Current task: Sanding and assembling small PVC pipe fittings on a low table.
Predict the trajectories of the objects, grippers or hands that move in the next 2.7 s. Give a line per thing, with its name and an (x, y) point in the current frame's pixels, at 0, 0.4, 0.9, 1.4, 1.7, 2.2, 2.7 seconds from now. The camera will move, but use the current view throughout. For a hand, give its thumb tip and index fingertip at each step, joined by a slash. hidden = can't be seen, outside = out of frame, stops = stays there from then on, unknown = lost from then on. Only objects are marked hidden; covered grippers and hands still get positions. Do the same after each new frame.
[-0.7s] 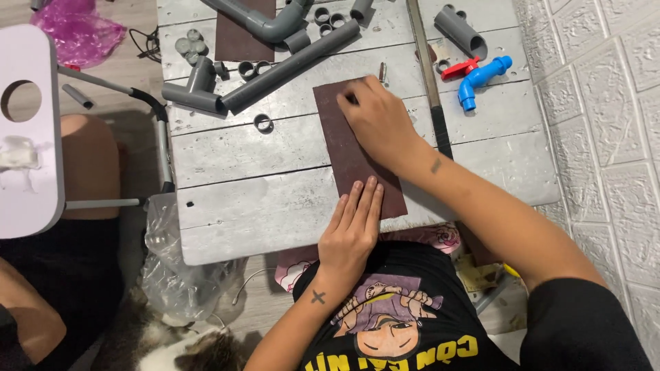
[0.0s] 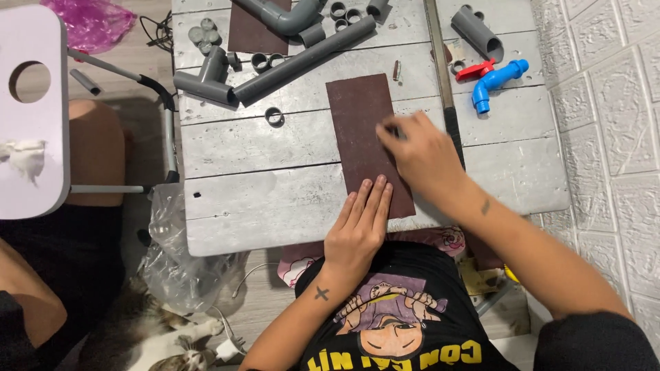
small gray PVC ring: (395, 130) (396, 81) (410, 137) (408, 142) (402, 103) (411, 160) (402, 121)
right hand: (389, 132)/(376, 129) (388, 91)/(378, 86) (408, 137)/(389, 133) (405, 140)/(388, 138) (396, 111)/(383, 107) (408, 161)/(390, 156) (399, 129)/(382, 121)

